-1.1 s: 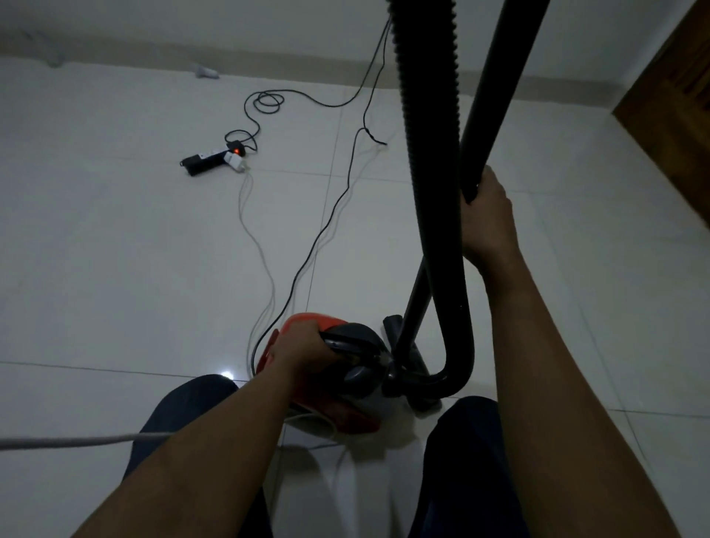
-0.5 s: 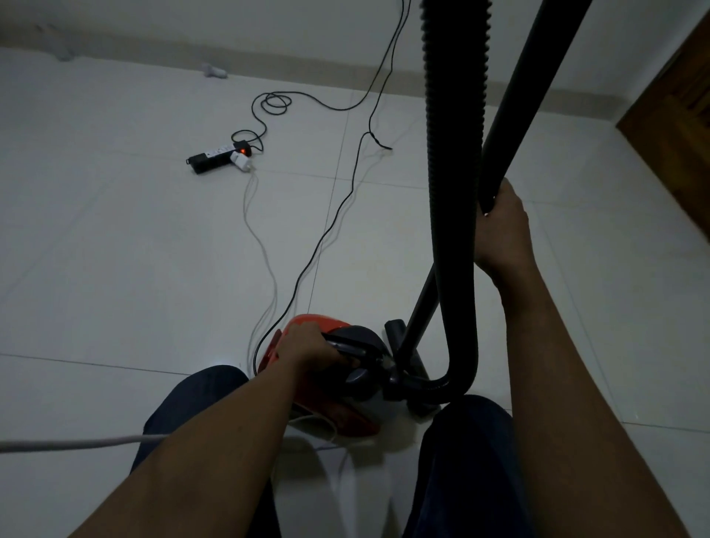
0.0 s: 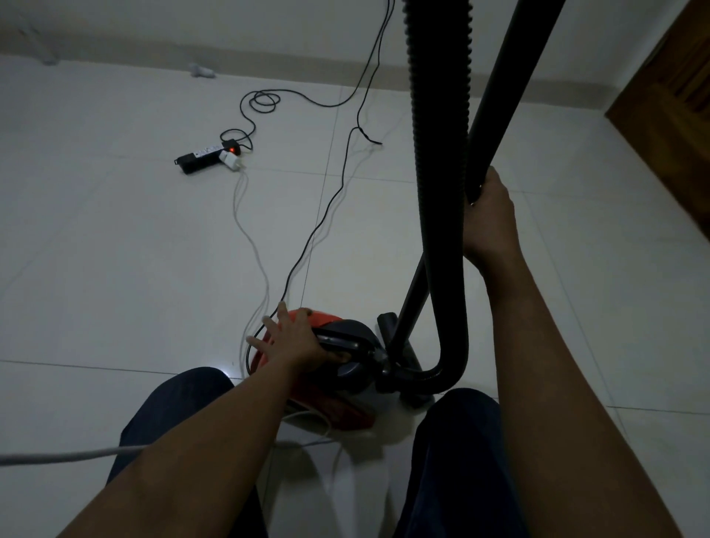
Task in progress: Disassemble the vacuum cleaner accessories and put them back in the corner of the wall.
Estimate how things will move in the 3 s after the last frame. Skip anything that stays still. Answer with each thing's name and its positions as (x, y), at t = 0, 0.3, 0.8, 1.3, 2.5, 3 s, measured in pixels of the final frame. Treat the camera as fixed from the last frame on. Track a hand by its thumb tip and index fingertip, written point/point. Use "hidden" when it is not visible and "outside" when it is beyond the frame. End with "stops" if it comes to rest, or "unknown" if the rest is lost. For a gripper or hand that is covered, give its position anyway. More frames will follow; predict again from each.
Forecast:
red and black canister vacuum cleaner: (326, 371) (326, 371) (326, 374) (310, 355) outside outside
black vacuum wand with hose and floor nozzle: (473, 186) (470, 186) (475, 187) (511, 183) hidden hidden
left hand: (348, 356)/(306, 311) (354, 358)/(315, 292) (362, 348)/(351, 333) (332, 305)/(311, 312) outside outside
right hand: (446, 179)/(455, 174) (448, 179)/(455, 180) (450, 186)/(460, 186) (479, 178)/(493, 185) unknown

